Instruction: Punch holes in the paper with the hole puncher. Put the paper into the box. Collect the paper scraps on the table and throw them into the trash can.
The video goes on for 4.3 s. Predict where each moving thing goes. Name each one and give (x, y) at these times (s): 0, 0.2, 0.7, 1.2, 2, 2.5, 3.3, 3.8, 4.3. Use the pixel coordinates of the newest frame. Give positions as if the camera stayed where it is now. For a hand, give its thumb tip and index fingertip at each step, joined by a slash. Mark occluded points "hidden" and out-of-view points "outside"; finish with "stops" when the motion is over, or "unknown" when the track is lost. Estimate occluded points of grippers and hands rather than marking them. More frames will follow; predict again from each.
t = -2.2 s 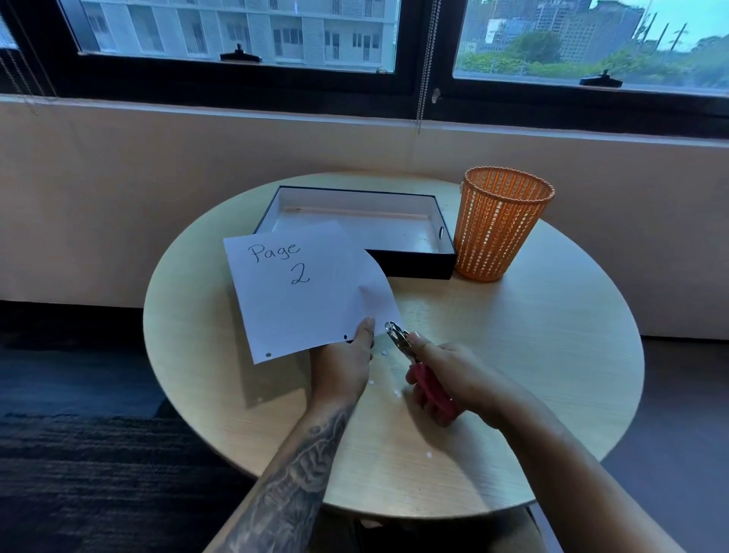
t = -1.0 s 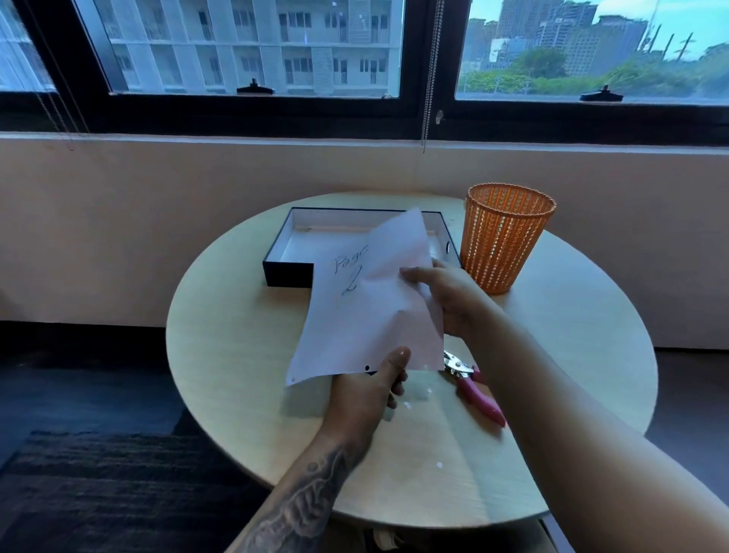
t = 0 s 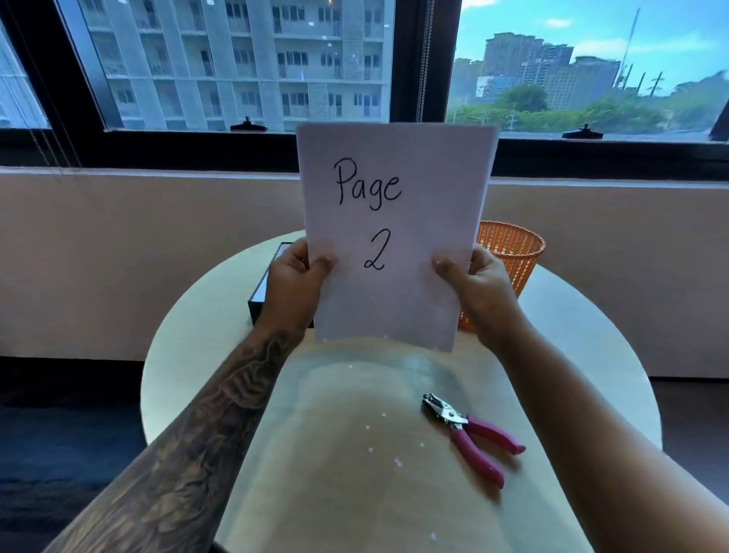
white paper marked "Page 2": (393, 236) (388, 273) (384, 272) (353, 221) (358, 254) (358, 286) stops
left hand: (330, 257)/(336, 243) (335, 295)/(339, 286) (333, 293)/(339, 286) (327, 271)/(329, 261) (287, 257)/(296, 252) (311, 292)/(293, 298) (326, 379)/(329, 370) (348, 424)/(355, 410) (366, 435)/(372, 424)
right hand: (439, 260)/(439, 249) (426, 297)/(430, 283) (429, 304)/(426, 284) (401, 303)/(405, 295) (413, 253)/(415, 236) (402, 291)/(410, 290) (346, 369)/(345, 373) (395, 435)/(388, 435) (424, 445)/(416, 439)

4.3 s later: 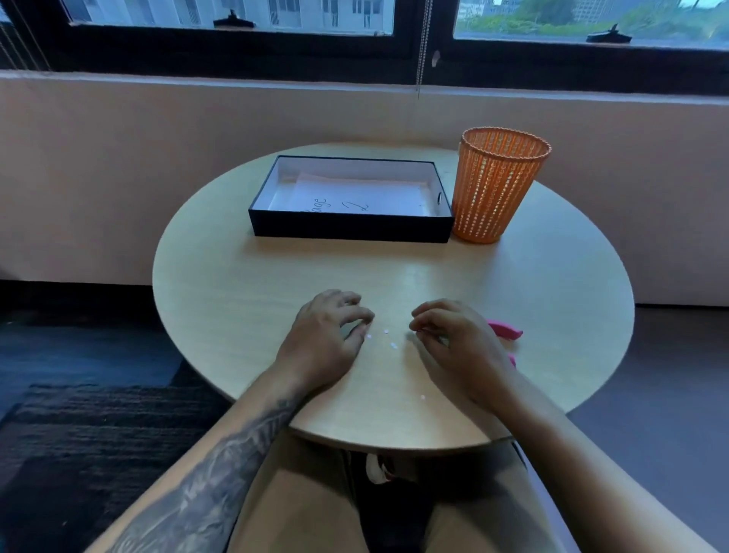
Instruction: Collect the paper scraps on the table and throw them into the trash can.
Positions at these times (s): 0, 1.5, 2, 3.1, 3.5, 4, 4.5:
left hand: (365, 325)/(371, 318) (362, 335)/(387, 333) (364, 326)/(372, 321) (375, 334)/(390, 326) (366, 322)/(375, 314) (367, 323)/(374, 318) (364, 323)/(373, 319)
right hand: (418, 334)/(411, 329) (423, 331)/(404, 318) (451, 293)/(439, 299) (420, 342)/(399, 335) (387, 340)/(379, 339) (407, 328)/(392, 321) (404, 325)/(397, 321)

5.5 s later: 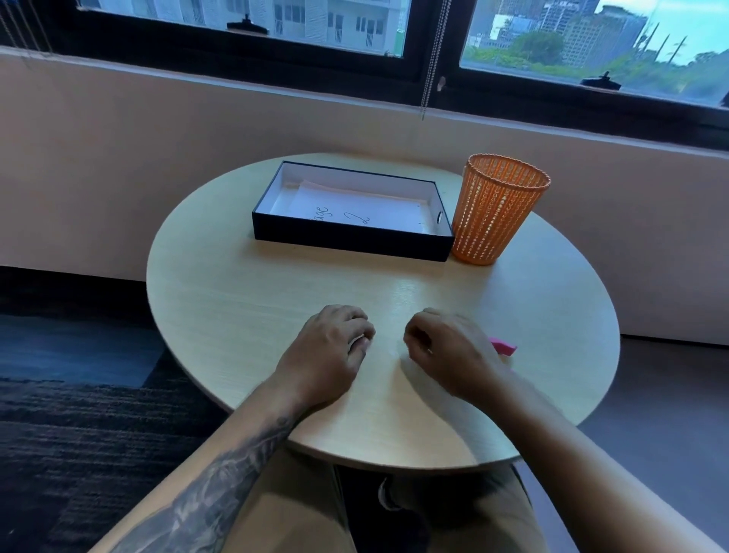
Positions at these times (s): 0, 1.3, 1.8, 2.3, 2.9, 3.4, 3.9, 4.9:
left hand: (366, 337)/(372, 336) (485, 178)/(489, 179) (481, 178)/(490, 175) (480, 182)/(490, 174) (477, 194)/(489, 164) (404, 281)/(406, 280) (384, 306)/(385, 297) (384, 303)/(385, 293)
right hand: (408, 334)/(408, 344) (513, 158)/(510, 164) (514, 169)/(510, 170) (516, 174)/(507, 172) (516, 165)/(512, 157) (429, 280)/(422, 276) (395, 348)/(382, 344) (401, 351)/(393, 350)

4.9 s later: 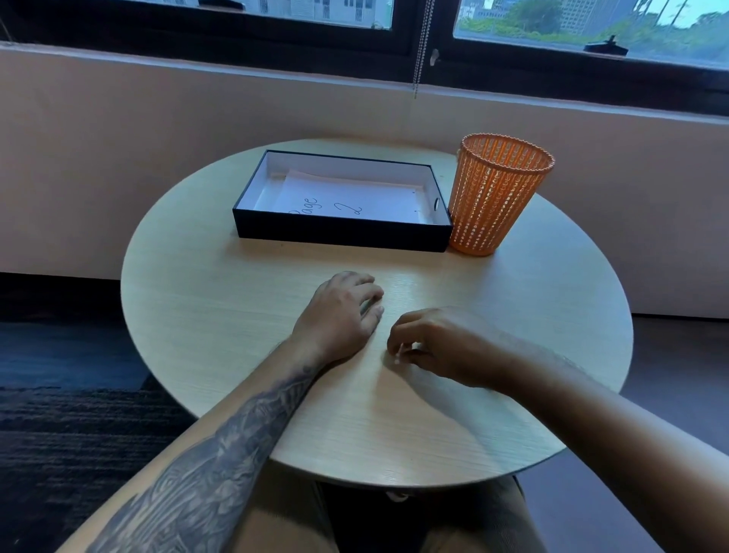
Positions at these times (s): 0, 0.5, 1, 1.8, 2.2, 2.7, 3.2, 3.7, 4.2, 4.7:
tiny white paper scraps: (398, 355) hidden hidden hidden hidden hidden hidden hidden (430, 313) (464, 246)
left hand: (379, 303)/(380, 291) (379, 304)/(380, 293) (379, 304)/(379, 295) (379, 304)/(380, 291) (378, 304)/(380, 293) (381, 304)/(381, 291) (380, 304)/(380, 292) (380, 304)/(380, 291) (380, 304)/(381, 292) (413, 250)/(416, 241)
right hand: (399, 356)/(390, 356) (393, 353)/(396, 361) (394, 343)/(397, 351) (394, 353)/(393, 356) (398, 346)/(402, 356) (410, 344)/(419, 354) (413, 359)/(399, 369) (426, 340)/(411, 328) (425, 315)/(427, 317) (468, 247)/(470, 249)

